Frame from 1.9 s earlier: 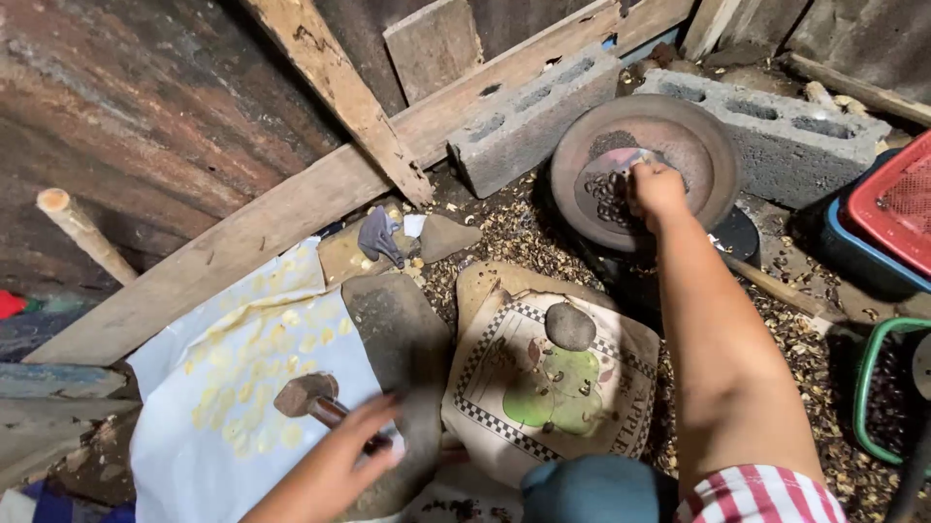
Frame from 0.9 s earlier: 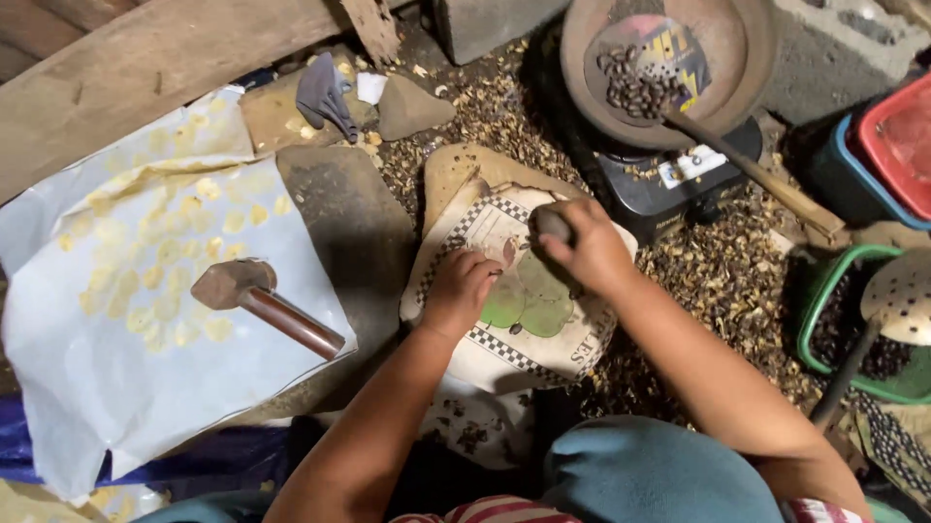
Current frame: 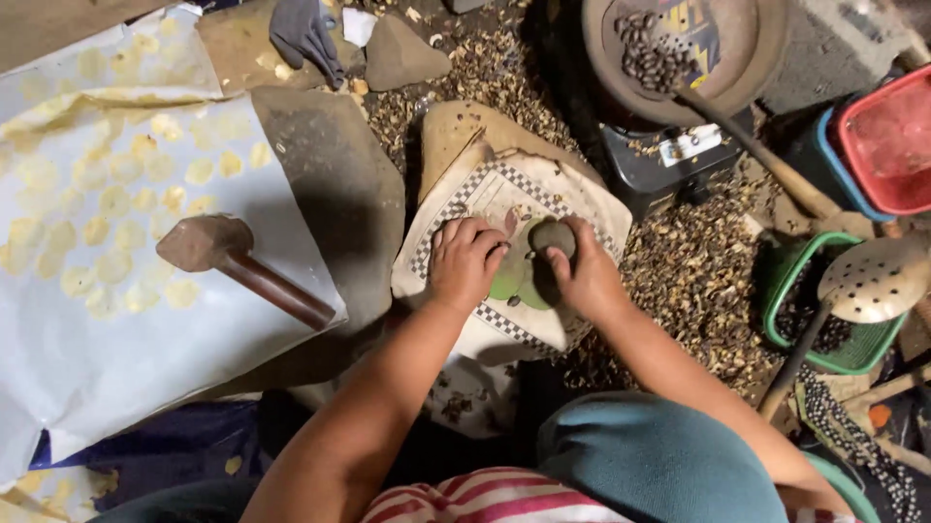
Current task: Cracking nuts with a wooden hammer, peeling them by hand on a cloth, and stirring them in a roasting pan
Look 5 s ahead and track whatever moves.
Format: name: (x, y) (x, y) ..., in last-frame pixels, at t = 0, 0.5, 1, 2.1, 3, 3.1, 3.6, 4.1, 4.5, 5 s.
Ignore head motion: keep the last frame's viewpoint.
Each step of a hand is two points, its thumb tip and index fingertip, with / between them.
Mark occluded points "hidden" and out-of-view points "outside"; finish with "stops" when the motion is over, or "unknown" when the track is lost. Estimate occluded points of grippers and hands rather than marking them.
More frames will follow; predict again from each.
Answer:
round grey stone: (551, 240) (550, 267) (585, 252) (533, 249) (600, 196) (596, 206) (585, 218) (510, 263) (513, 267) (504, 264)
left hand: (505, 256)/(503, 246) (495, 257)/(495, 232) (492, 256)/(490, 233) (489, 253)/(485, 237) (496, 259)/(487, 234) (496, 258)/(488, 237) (501, 271)/(499, 252) (479, 256)/(479, 238) (485, 255)/(479, 242) (479, 248)/(479, 232)
right hand: (548, 258)/(563, 223) (544, 279)/(554, 245) (572, 244)/(584, 219) (533, 264)/(539, 225) (579, 204)/(597, 183) (584, 202)/(600, 186) (579, 211)/(592, 192) (516, 271)/(521, 236) (515, 276)/(518, 241) (516, 285)/(512, 252)

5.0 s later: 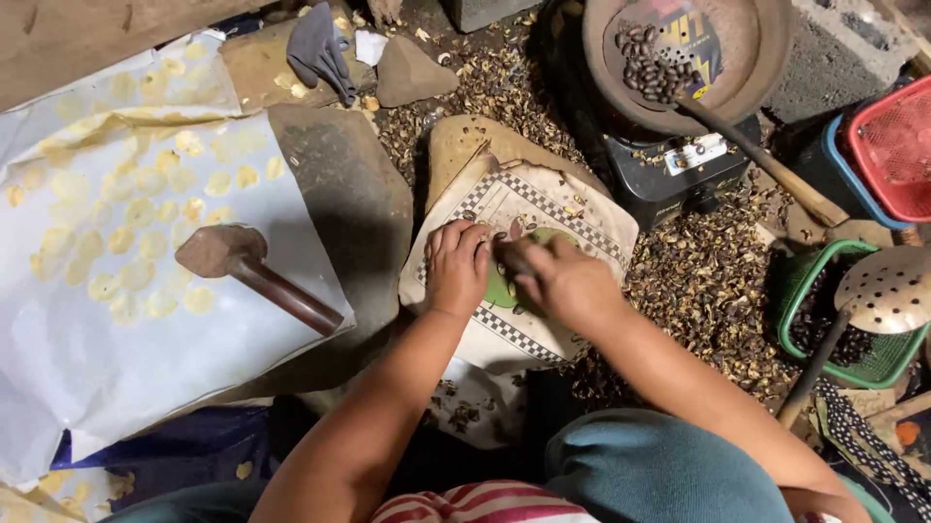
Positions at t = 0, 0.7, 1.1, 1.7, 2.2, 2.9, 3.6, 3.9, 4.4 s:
round grey stone: (512, 256) (507, 240) (506, 216) (494, 242) (500, 241) (496, 223) (552, 216) (553, 240) (565, 227)
left hand: (490, 246)/(490, 230) (476, 256)/(477, 236) (477, 251)/(474, 235) (480, 256)/(475, 230) (478, 256)/(472, 243) (475, 246)/(469, 232) (485, 259)/(462, 223) (516, 255)/(503, 227) (520, 355)/(532, 327)
right hand: (526, 281)/(522, 249) (506, 258)/(503, 224) (511, 231)/(518, 206) (505, 264)/(499, 228) (508, 267)/(504, 238) (500, 242)/(506, 212) (548, 230)/(562, 204) (565, 220)/(552, 220) (559, 238)/(572, 205)

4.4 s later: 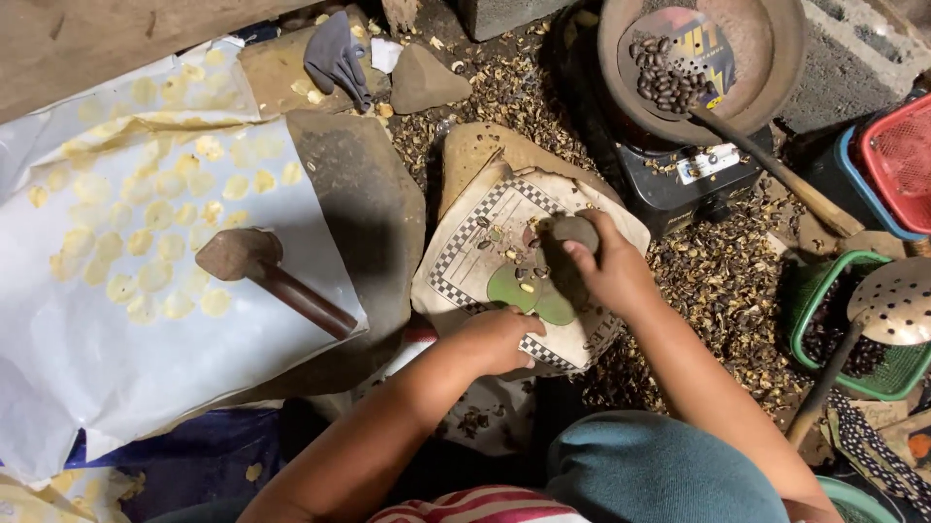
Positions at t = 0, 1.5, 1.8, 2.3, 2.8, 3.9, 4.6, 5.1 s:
round grey stone: (573, 235) (487, 246) (540, 243) (476, 251) (597, 249) (686, 297) stops
left hand: (526, 361)/(539, 334) (489, 297)/(453, 237) (471, 281)/(452, 246) (479, 298)/(446, 245) (480, 273)/(473, 264) (486, 293)/(489, 272) (512, 279)/(523, 271) (537, 303)/(531, 290)
right hand: (567, 246)/(580, 213) (490, 264)/(492, 233) (535, 256)/(545, 223) (484, 276)/(478, 247) (594, 260)/(613, 234) (531, 270)/(535, 262) (552, 282)/(544, 268) (540, 290)/(551, 315)

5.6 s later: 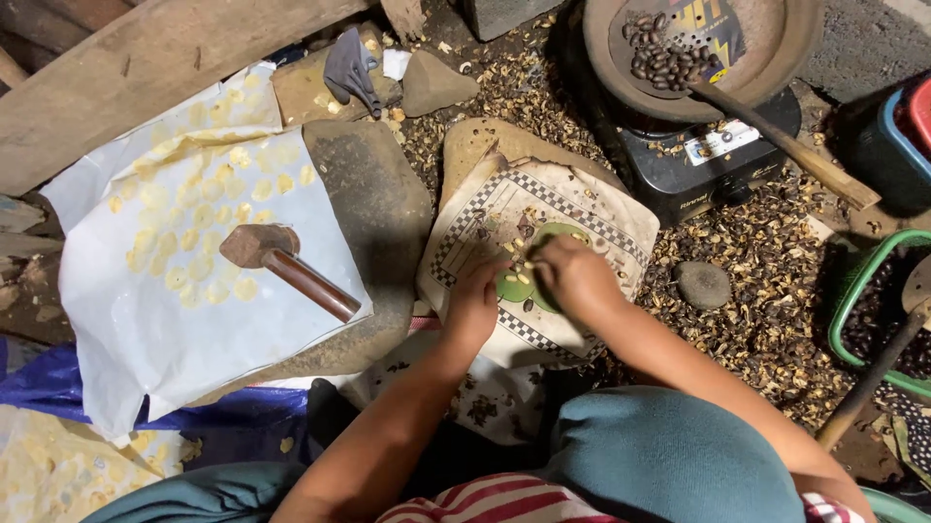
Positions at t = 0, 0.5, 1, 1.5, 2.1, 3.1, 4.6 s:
brown block-headed hammer: (285, 266) (285, 266) (285, 266) (285, 266) (285, 266) (285, 266) (342, 238)
handful of nuts: (519, 270) (519, 270) (519, 270) (519, 270) (519, 270) (488, 281) hidden
left hand: (494, 278)/(509, 263) (508, 274)/(503, 268) (510, 270)/(511, 284) (482, 267)/(485, 254) (476, 270)/(485, 273) (480, 260)/(499, 255) (278, 238)/(278, 227)
right hand: (539, 266)/(542, 262) (508, 283)/(517, 273) (520, 280)/(514, 272) (548, 252)/(550, 245) (520, 245)/(516, 235) (518, 285)/(517, 271) (401, 251)/(435, 247)

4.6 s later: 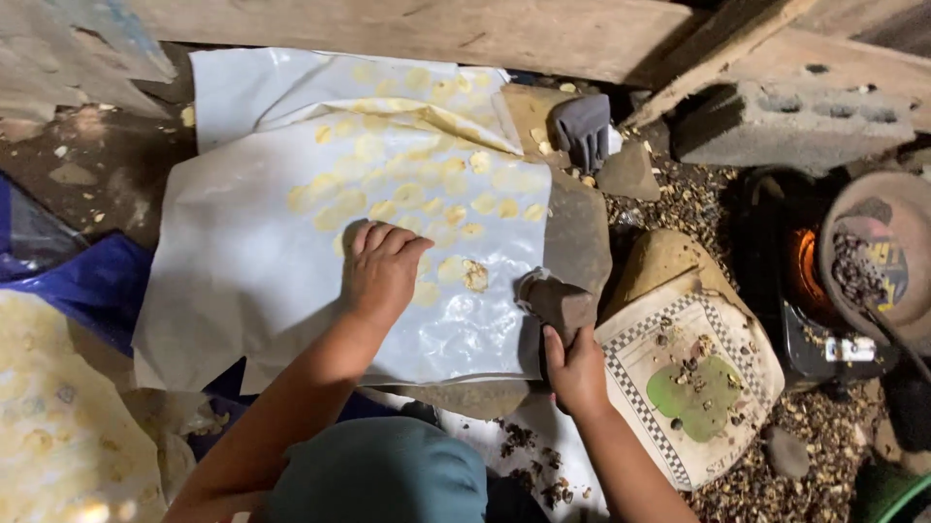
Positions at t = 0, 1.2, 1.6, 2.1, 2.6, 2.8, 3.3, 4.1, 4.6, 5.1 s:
brown block-headed hammer: (563, 320) (562, 258) (520, 260) (526, 267) (578, 253) (661, 281) (582, 273) (543, 297) (547, 310) (542, 331)
left hand: (423, 252)/(433, 244) (484, 264)/(492, 247) (441, 252)/(439, 221) (404, 271)/(396, 258) (504, 273)/(501, 274) (520, 269)/(519, 261) (413, 261)/(416, 247) (468, 270)/(466, 239) (430, 269)/(430, 266) (477, 291)/(476, 287)
right hand: (540, 330)/(566, 340) (546, 268)/(568, 263) (509, 278)/(542, 270) (520, 277)/(547, 276) (564, 271)/(585, 280) (617, 303)/(605, 310) (556, 281)/(584, 274) (532, 309)/(555, 314) (539, 322)/(567, 326) (529, 341)/(553, 331)

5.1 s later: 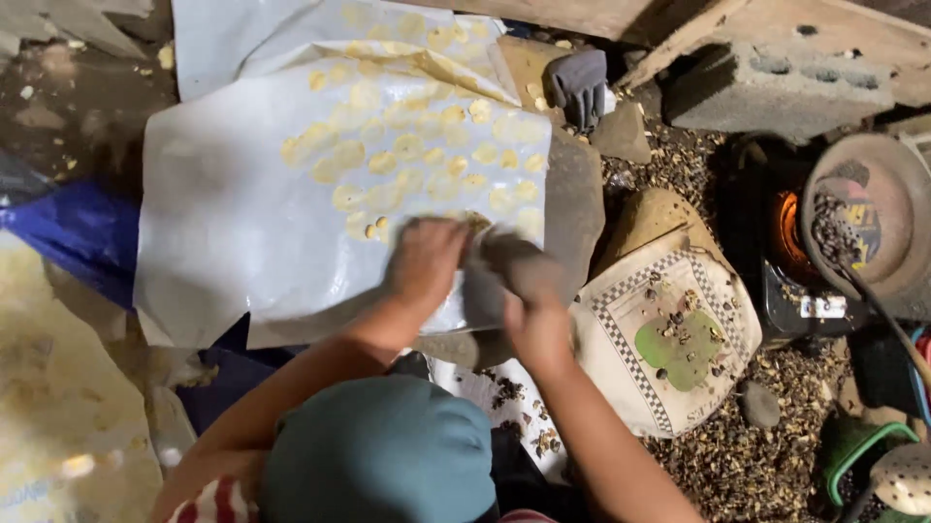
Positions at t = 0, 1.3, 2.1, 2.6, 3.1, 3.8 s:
brown block-headed hammer: (524, 276) (492, 240) (362, 174) (342, 171) (479, 309) (489, 315)
left hand: (457, 238)/(456, 234) (375, 220)/(378, 213) (314, 201)/(284, 166) (275, 212)/(266, 177) (311, 202)/(300, 171) (360, 292)/(382, 225)
right hand: (508, 288)/(532, 279) (480, 262)/(508, 259) (348, 206)/(364, 205) (336, 199)/(371, 186) (467, 322)/(493, 304) (569, 382)/(580, 375)

